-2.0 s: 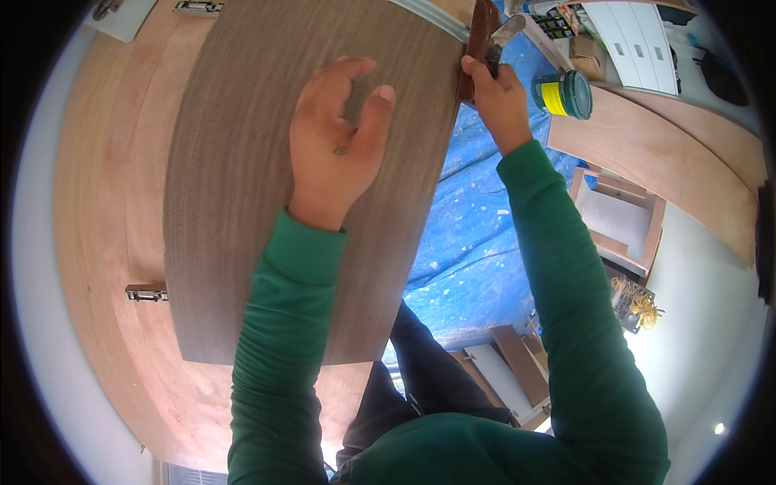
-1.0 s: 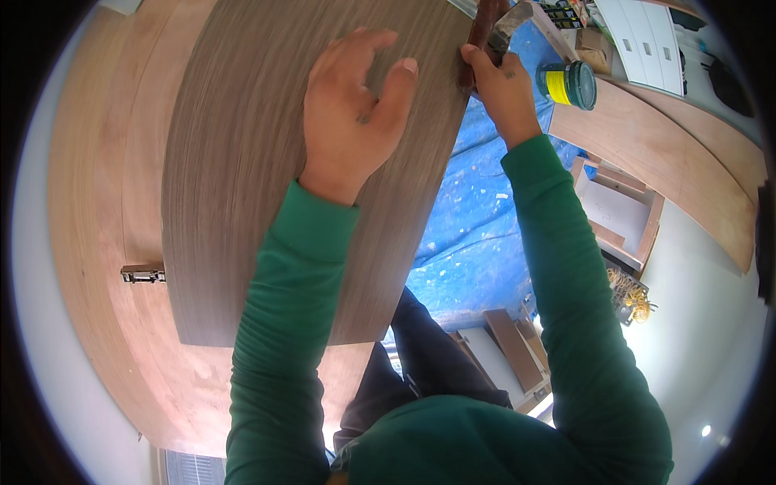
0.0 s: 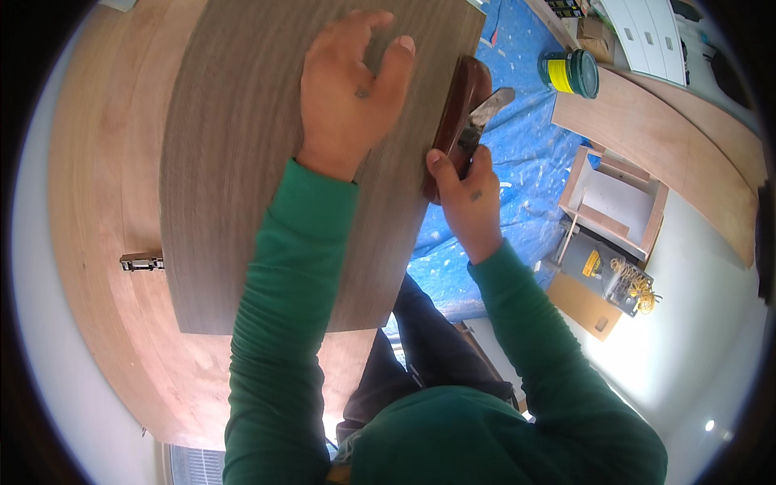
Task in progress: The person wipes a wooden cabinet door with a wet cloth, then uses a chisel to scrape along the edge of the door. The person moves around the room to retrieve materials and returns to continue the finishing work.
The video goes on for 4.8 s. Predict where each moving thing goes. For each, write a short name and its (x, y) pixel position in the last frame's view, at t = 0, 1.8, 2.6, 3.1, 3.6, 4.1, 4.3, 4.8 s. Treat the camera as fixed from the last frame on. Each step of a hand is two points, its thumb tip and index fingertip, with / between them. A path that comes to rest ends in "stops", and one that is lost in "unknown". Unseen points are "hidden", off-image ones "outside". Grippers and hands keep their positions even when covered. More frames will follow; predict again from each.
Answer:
dark wooden hand plane: (461, 121) (635, 190) (639, 150) hidden hidden hidden hidden hidden
left hand: (405, 46)/(388, 23) (427, 75)/(416, 68) (472, 105)/(464, 105) outside outside outside outside outside
right hand: (432, 156)/(453, 165) (586, 194)/(580, 202) (602, 156)/(597, 165) (652, 32)/(614, 12) outside outside outside (591, 20)/(599, 30)

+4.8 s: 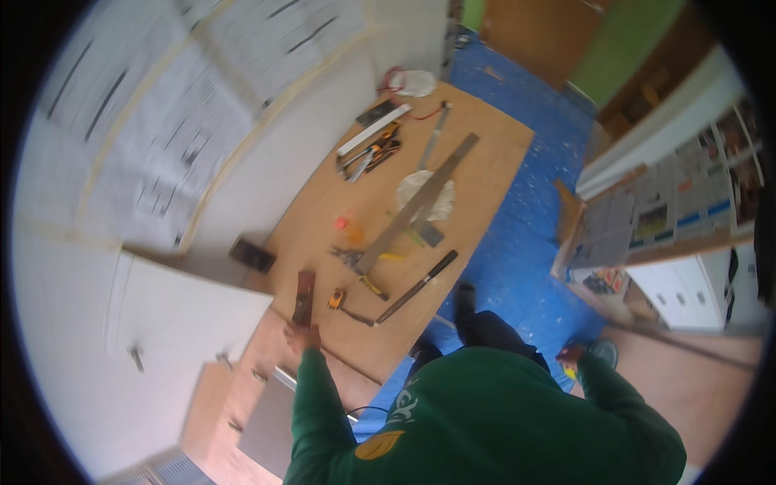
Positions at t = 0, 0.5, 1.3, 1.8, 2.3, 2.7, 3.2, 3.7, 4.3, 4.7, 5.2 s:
dark wooden hand plane: (303, 301) (328, 286) hidden hidden hidden hidden hidden hidden hidden hidden hidden
left hand: (316, 324)/(287, 322) (434, 280)/(432, 285) (548, 103)/(547, 101) (517, 68)/(516, 76) (490, 57)/(493, 65) (475, 25)/(471, 31) outside outside outside outside outside
right hand: (554, 357)/(562, 365) (559, 301)/(567, 310) (617, 174)/(620, 177) (598, 126)/(598, 129) (559, 61)/(561, 63) (534, 41)/(541, 45) outside outside outside outside outside

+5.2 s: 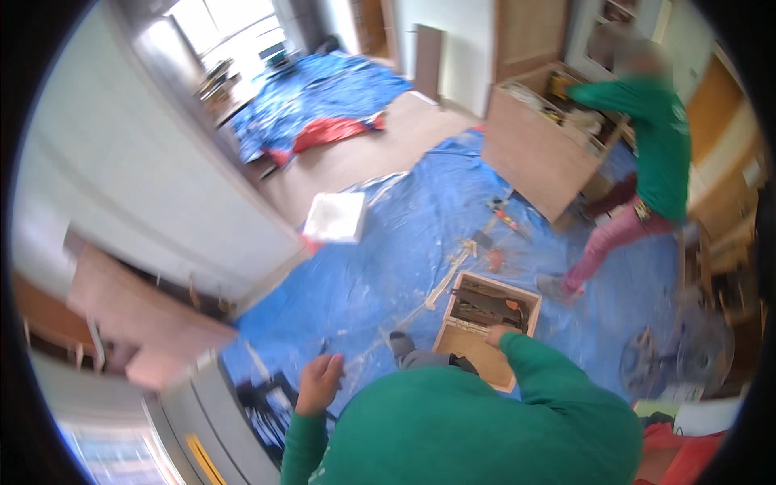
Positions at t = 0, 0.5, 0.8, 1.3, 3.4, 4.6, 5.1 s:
left hand: (339, 355)/(341, 372) (290, 206)/(290, 223) (324, 109)/(321, 120) (370, 66)/(366, 73) unknown
right hand: (481, 341)/(485, 339) (450, 236)/(455, 241) (482, 262)/(482, 273) (452, 166)/(453, 171) (477, 96)/(475, 101) (525, 58)/(528, 62) (520, 63)/(525, 65)

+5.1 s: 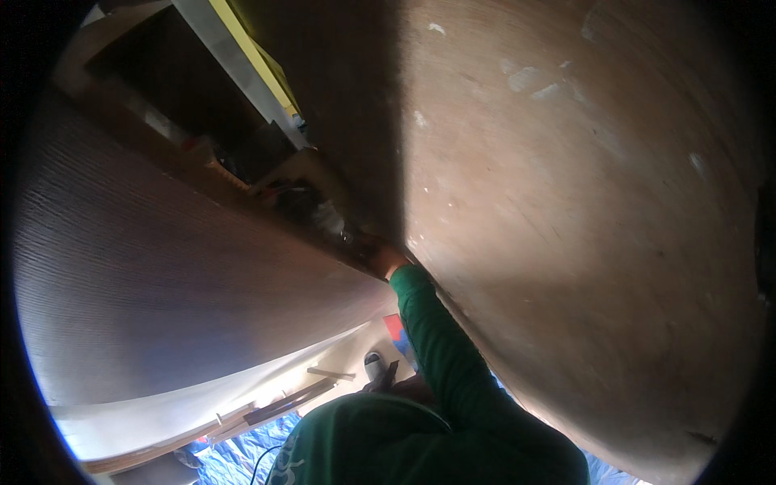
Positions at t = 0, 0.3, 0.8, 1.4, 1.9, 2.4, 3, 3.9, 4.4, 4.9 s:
clear plastic bottle with white cap: (333, 223) (378, 235) (428, 364) (482, 460) outside outside outside (650, 473) (676, 446) (702, 398)
large plywood tool chest lid: hidden hidden (615, 280) (634, 334) (574, 311) (555, 369) stops
right hand: (353, 260)/(349, 242) (361, 266)/(364, 236) (415, 376)/(425, 346) (457, 468)/(487, 450) outside outside outside (646, 474)/(649, 471) (673, 448)/(675, 445) (699, 404)/(700, 398)

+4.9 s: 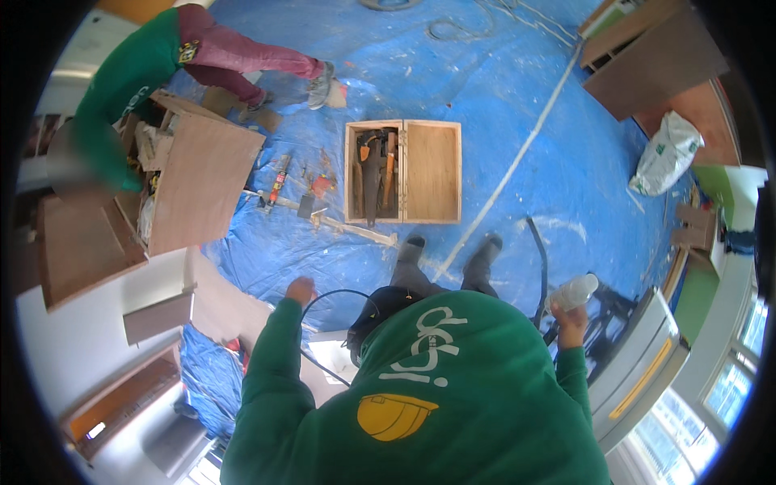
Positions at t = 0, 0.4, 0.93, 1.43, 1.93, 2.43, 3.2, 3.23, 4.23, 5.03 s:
clear plastic bottle with white cap: (572, 293) (615, 237) (607, 247) (599, 240) (566, 233) (561, 223) (562, 238) (562, 239) (551, 198) (623, 98)
left hand: (320, 290)/(316, 288) (366, 350)/(365, 345) (371, 335)/(368, 327) (348, 304)/(350, 304) (351, 309)/(352, 308) (354, 304)/(357, 306) (364, 312)/(363, 312) (364, 312)/(363, 312) (354, 296)/(355, 298) (412, 237)/(406, 248)
right hand: (556, 307)/(567, 291) (604, 253)/(610, 232) (596, 264)/(603, 241) (583, 257)/(590, 239) (552, 256)/(559, 232) (545, 249)/(552, 222) (547, 262)/(554, 235) (546, 261)/(553, 235) (542, 224)/(545, 201) (618, 112)/(614, 99)

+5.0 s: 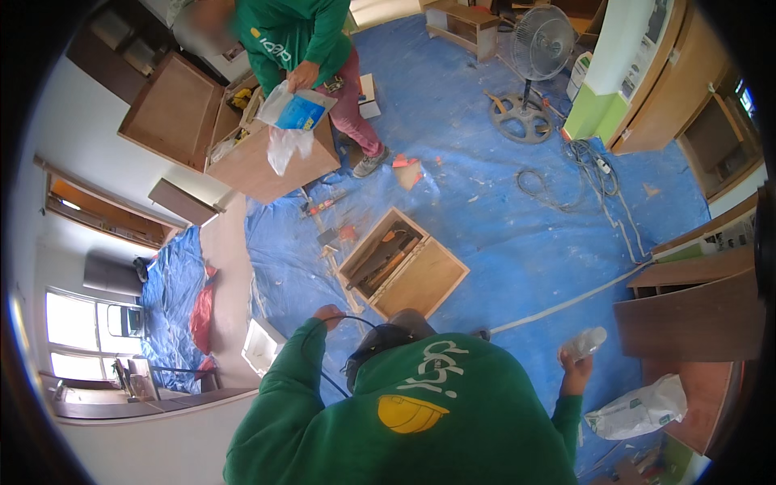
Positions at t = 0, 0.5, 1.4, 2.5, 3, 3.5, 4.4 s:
clear plastic bottle with white cap: (583, 344) (617, 338) (692, 203) (736, 181) (754, 197) hidden hidden
left hand: (345, 314)/(338, 318) (423, 274)/(413, 274) (627, 112)/(626, 117) (729, 135)/(726, 134) (751, 167)/(750, 170) unknown
right hand: (563, 353)/(576, 340) (602, 345)/(611, 337) (684, 198)/(689, 202) (733, 171)/(735, 184) (753, 190)/(754, 199) unknown

